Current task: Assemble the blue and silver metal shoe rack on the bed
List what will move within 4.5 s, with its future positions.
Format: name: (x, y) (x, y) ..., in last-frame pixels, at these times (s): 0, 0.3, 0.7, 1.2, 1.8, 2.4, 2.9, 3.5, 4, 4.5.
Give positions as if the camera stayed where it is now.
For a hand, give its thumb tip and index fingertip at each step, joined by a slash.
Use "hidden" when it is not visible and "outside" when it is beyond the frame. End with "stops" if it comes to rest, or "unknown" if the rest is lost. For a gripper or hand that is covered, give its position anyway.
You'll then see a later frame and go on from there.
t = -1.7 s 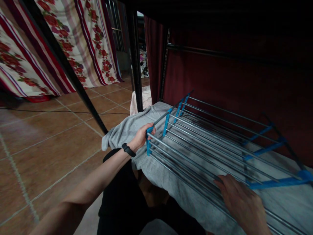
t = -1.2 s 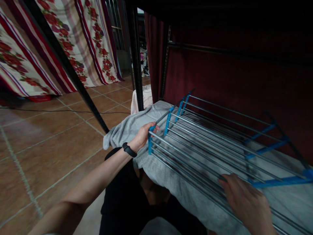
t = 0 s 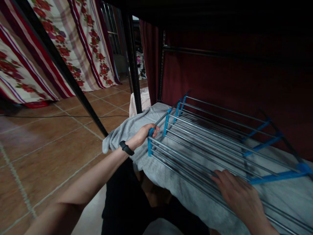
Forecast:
blue and silver metal shoe rack: (209, 144) (209, 143) (208, 142) (203, 139) (198, 137) (196, 136) (195, 138) (197, 137) (200, 137) (202, 137)
silver metal rod: (214, 180) (213, 178) (210, 178) (204, 171) (199, 165) (196, 165) (197, 167) (198, 167) (202, 168) (202, 167)
left hand: (155, 127)/(159, 131) (155, 127)/(159, 131) (155, 127)/(159, 131) (152, 125)/(160, 129) (154, 139)/(156, 132) (154, 142)/(158, 130) (156, 146)/(157, 128) (154, 145)/(157, 128) (154, 121)/(160, 122) (160, 129)/(161, 133)
right hand: (214, 179)/(215, 175) (215, 179)/(212, 173) (188, 161)/(179, 154) (169, 151)/(165, 152) (171, 150)/(166, 150) (170, 152)/(165, 152) stops

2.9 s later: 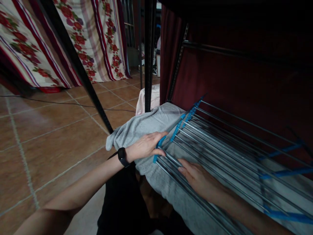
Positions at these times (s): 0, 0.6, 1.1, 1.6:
blue and silver metal shoe rack: (217, 157) (218, 156) (223, 157) (224, 157)
silver metal rod: (215, 195) (218, 195) (222, 197) (222, 196)
left hand: (166, 157)/(169, 135) (164, 156)/(168, 135) (168, 128)/(173, 128) (172, 137)/(172, 141)

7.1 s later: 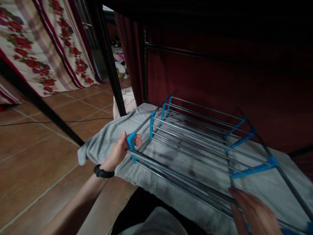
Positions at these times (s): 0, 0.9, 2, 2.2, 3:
silver metal rod: (197, 184) (194, 179) (191, 181) stops
left hand: (126, 132)/(140, 138) (128, 130)/(138, 129) (128, 130)/(138, 137) (124, 130)/(138, 136) (134, 131)/(139, 135)
right hand: (225, 211)/(219, 191) (193, 184)/(188, 174) (141, 152)/(135, 146) (141, 152)/(136, 145) (139, 152)/(135, 150)

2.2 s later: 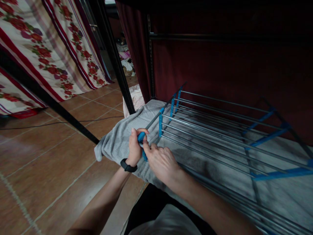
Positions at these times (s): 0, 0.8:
left hand: (133, 129)/(148, 135) (143, 130)/(148, 133)

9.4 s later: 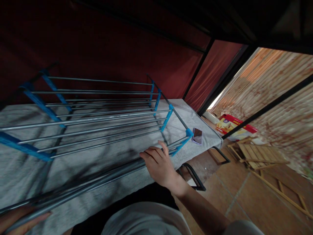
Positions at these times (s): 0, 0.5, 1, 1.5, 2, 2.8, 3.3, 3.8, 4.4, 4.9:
blue and silver metal shoe rack: hidden (110, 131) (110, 131) (108, 132) (106, 134) (102, 136) (103, 134) (102, 133) (99, 132) (99, 132)
silver metal rod: (122, 171) (119, 171) (117, 169) (121, 168) (121, 169) (109, 179) (105, 178) (106, 176) (102, 180) (104, 179)
right hand: (147, 161)/(138, 156) (131, 166)/(125, 163) (135, 167)/(128, 164) (135, 165)/(128, 162) (135, 165)/(129, 161) outside outside outside outside outside

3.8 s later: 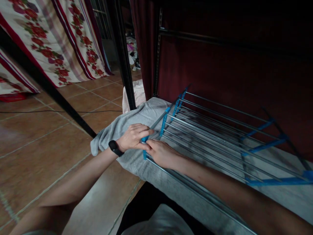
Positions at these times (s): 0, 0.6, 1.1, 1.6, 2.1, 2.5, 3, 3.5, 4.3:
left hand: (151, 149)/(152, 136) (152, 129)/(153, 135) (148, 124)/(156, 132) (144, 124)/(155, 131) (142, 122)/(155, 127) stops
right hand: (147, 149)/(147, 151) (144, 148)/(146, 148) (144, 151)/(145, 151) (144, 151)/(145, 151) (146, 151)/(144, 148) (148, 149)/(144, 148) (148, 150)/(145, 148) (152, 151)/(146, 146) (152, 150)/(150, 144)

